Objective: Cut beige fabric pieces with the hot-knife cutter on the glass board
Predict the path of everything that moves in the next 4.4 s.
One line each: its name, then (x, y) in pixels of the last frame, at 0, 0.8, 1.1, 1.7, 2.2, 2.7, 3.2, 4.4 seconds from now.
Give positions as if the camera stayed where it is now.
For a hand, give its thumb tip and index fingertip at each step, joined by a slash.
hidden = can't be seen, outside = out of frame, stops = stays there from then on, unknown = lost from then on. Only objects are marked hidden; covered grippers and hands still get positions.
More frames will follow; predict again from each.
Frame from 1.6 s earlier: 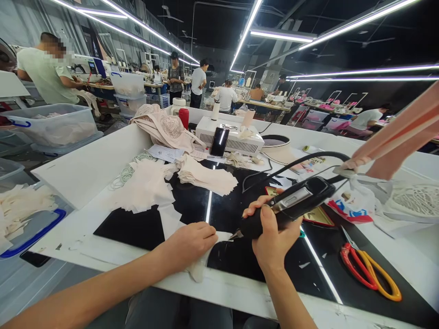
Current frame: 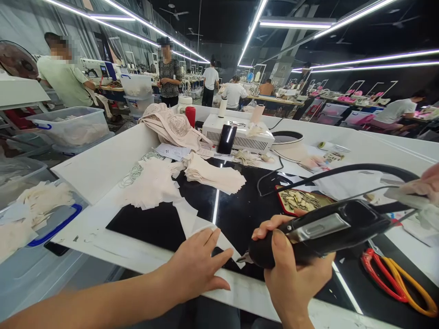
black hot-knife cutter: (319, 233) (294, 207) (285, 201) (280, 195) (272, 193) (285, 185) (319, 228) (315, 228)
beige fabric piece: (204, 234) (207, 234) (207, 232) (207, 231) (206, 230) (214, 232) (213, 235) (204, 238)
left hand: (228, 293)/(230, 250) (230, 297)/(232, 251) (229, 298)/(232, 251) (227, 293)/(232, 252) (227, 294)/(232, 252) (199, 237)/(208, 242) (207, 253)/(210, 247) (221, 259)/(229, 258)
right hand: (270, 225)/(297, 216) (259, 202)/(281, 194) (255, 197)/(274, 189) (251, 192)/(271, 184) (244, 189)/(264, 182) (257, 186)/(276, 179) (277, 222)/(296, 207) (270, 225)/(290, 211)

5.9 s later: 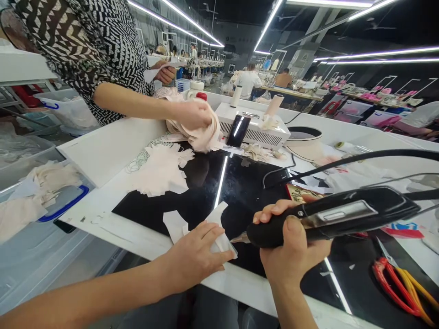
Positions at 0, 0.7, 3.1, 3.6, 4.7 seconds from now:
black hot-knife cutter: (329, 218) (319, 215) (286, 204) (304, 207) (300, 209)
left hand: (222, 262)/(232, 252) (217, 263)/(225, 244) unknown
right hand: (280, 209)/(302, 200) (273, 210)/(295, 199) (261, 200)/(279, 197) (267, 201)/(288, 192) (260, 202)/(282, 192)

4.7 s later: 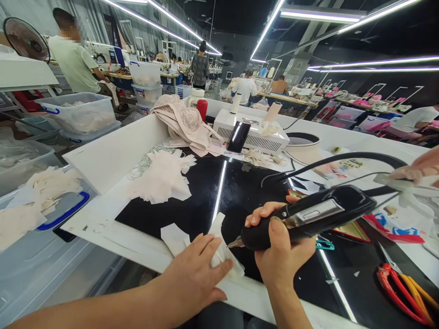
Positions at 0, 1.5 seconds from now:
beige fabric piece: (214, 249) (213, 260)
left hand: (227, 295)/(232, 257) (212, 261)/(220, 249)

